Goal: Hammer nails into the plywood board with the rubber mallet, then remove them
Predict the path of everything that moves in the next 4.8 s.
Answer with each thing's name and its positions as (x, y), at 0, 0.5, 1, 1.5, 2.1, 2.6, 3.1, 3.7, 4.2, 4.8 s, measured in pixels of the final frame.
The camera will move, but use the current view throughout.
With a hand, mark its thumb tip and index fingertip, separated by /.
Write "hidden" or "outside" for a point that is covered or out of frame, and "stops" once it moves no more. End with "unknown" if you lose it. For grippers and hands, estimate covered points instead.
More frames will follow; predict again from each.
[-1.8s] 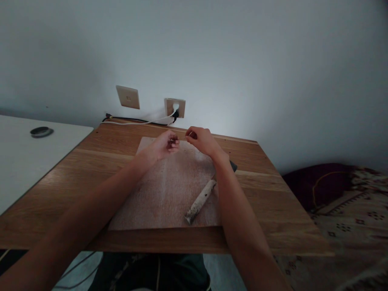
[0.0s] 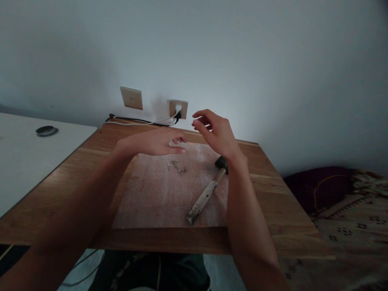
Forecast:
plywood board: (175, 180) (175, 180) (178, 181) (128, 178) (101, 179) (157, 189) (177, 193) stops
rubber mallet with white handle: (212, 187) (212, 187) (212, 187) (212, 187) (212, 187) (212, 187) (214, 203) (234, 205) (222, 184) (225, 176)
left hand: (185, 152)/(186, 146) (139, 179)/(142, 170) (127, 201)/(128, 186) (64, 176)/(64, 177) (33, 182)/(29, 182) unknown
right hand: (193, 122)/(190, 119) (211, 176)/(206, 171) (232, 217)/(235, 203) (182, 225)/(185, 206) (154, 228)/(152, 207) (215, 216)/(213, 208) (222, 201)/(217, 189) (224, 193)/(225, 187) (214, 176)/(212, 168) (217, 157)/(218, 161)

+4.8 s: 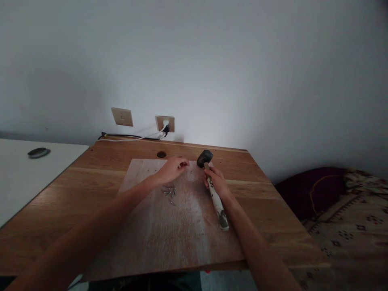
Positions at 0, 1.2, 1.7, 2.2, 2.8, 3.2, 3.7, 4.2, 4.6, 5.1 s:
rubber mallet with white handle: (212, 186) (225, 190) (221, 192) (222, 195) (221, 194) (222, 194) (220, 194) (220, 194) (220, 192) (212, 190)
small metal nail: (187, 165) (202, 170) (202, 169) (201, 168) (201, 169) hidden hidden hidden hidden hidden
left hand: (185, 167)/(188, 169) (200, 172)/(202, 172) (199, 172)/(204, 164) (199, 172)/(204, 162) (199, 172)/(203, 163) (196, 171)/(201, 166) (178, 189)/(182, 189) (192, 169)/(194, 171) (189, 169)/(191, 173) (191, 171)/(195, 168)
right hand: (203, 168)/(205, 170) (217, 168)/(216, 171) (213, 170)/(211, 172) (212, 172)/(211, 175) (210, 174)/(210, 175) (211, 172)/(213, 175) (208, 173)/(209, 176) (208, 173)/(210, 176) (210, 172)/(211, 173) (202, 169)/(203, 171)

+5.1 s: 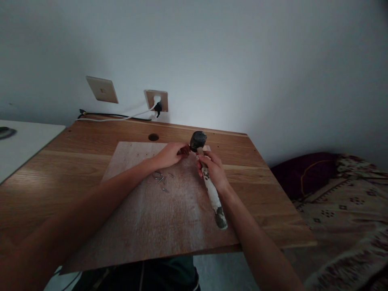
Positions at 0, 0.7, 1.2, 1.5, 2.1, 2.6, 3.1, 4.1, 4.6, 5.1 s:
rubber mallet with white handle: (207, 175) (208, 182) (208, 182) (210, 182) (221, 176) (218, 175) (219, 199) (217, 196) (215, 196) (198, 184)
left hand: (185, 156)/(190, 153) (184, 156)/(189, 147) (184, 155)/(189, 146) (184, 156)/(189, 147) (185, 157)/(191, 148) (185, 157)/(191, 147) (169, 176)/(171, 174) (176, 156)/(180, 155) (175, 157)/(180, 153) (173, 156)/(181, 148)
right hand: (197, 154)/(198, 156) (194, 159)/(198, 161) (195, 159)/(195, 161) (196, 157)/(197, 160) (199, 153)/(203, 159) (196, 155)/(201, 160) (197, 174)/(197, 177) (196, 173)/(197, 176) (190, 176)/(197, 180) (177, 157)/(182, 163)

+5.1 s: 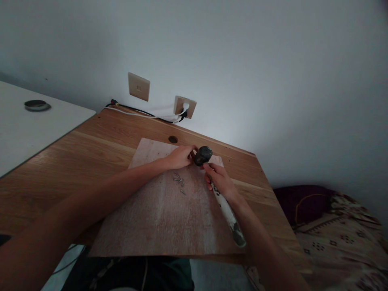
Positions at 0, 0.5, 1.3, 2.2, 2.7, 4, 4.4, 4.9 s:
rubber mallet with white handle: (217, 192) (215, 192) (216, 191) (216, 191) (216, 186) (204, 187) stops
small metal nail: hidden hidden (185, 163) (190, 157) stops
left hand: (190, 160)/(199, 154) (177, 172)/(181, 170) (179, 164)/(186, 166) (189, 159)/(191, 159) (186, 159)/(192, 155) stops
right hand: (202, 163)/(201, 170) (207, 164)/(201, 168) (210, 164)/(204, 168) (210, 165)/(204, 169) (207, 156)/(199, 160) (197, 161)/(194, 164) stops

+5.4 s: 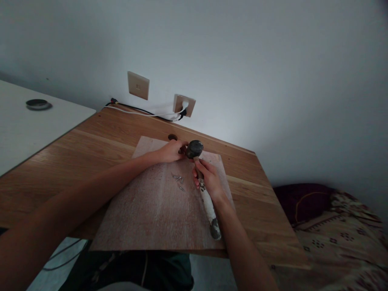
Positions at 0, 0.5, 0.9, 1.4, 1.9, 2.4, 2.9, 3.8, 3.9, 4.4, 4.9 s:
small metal nail: hidden hidden (182, 164) (179, 151) (184, 152) (183, 152) (181, 151) hidden hidden hidden hidden
left hand: (184, 156)/(190, 152) (177, 175)/(177, 171) (175, 165)/(176, 166) (173, 154)/(174, 157) (177, 154)/(181, 157) (179, 157)/(184, 152) (179, 157)/(184, 150) (177, 156)/(181, 151) (175, 160)/(179, 155) (179, 182)/(179, 185) (173, 162)/(176, 164)
right hand: (194, 161)/(192, 164) (199, 159)/(195, 162) (199, 158)/(195, 162) (198, 159)/(193, 161) (197, 160)/(195, 164) (195, 155)/(190, 157) (191, 155)/(186, 157) (192, 156)/(188, 159) (199, 154)/(193, 155) (213, 151)/(205, 153) (213, 152)/(205, 153)

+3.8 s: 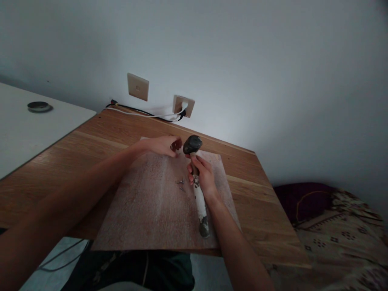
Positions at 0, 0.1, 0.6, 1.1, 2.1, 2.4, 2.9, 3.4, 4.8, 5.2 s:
rubber mallet with white handle: (197, 182) (200, 180) (206, 181) (207, 181) (205, 181) (205, 182) (201, 182) (196, 177) (187, 183) (189, 182)
small metal nail: hidden hidden hidden (178, 160) (178, 151) (176, 150) (176, 153) (175, 151) stops
left hand: (177, 157)/(180, 151) (174, 160)/(178, 155) (179, 182)/(179, 185) (173, 162)/(176, 164) (172, 152)/(175, 155) (170, 153)/(172, 154) (171, 155)/(174, 156) (171, 154)/(177, 150) stops
right hand: (191, 156)/(187, 159) (198, 154)/(192, 155) (212, 151)/(204, 153) (212, 151)/(205, 153) (209, 152)/(201, 153) (209, 152)/(201, 153) (200, 154)/(193, 155) (187, 152)/(182, 154) (179, 158)/(177, 160) (182, 157)/(180, 158)

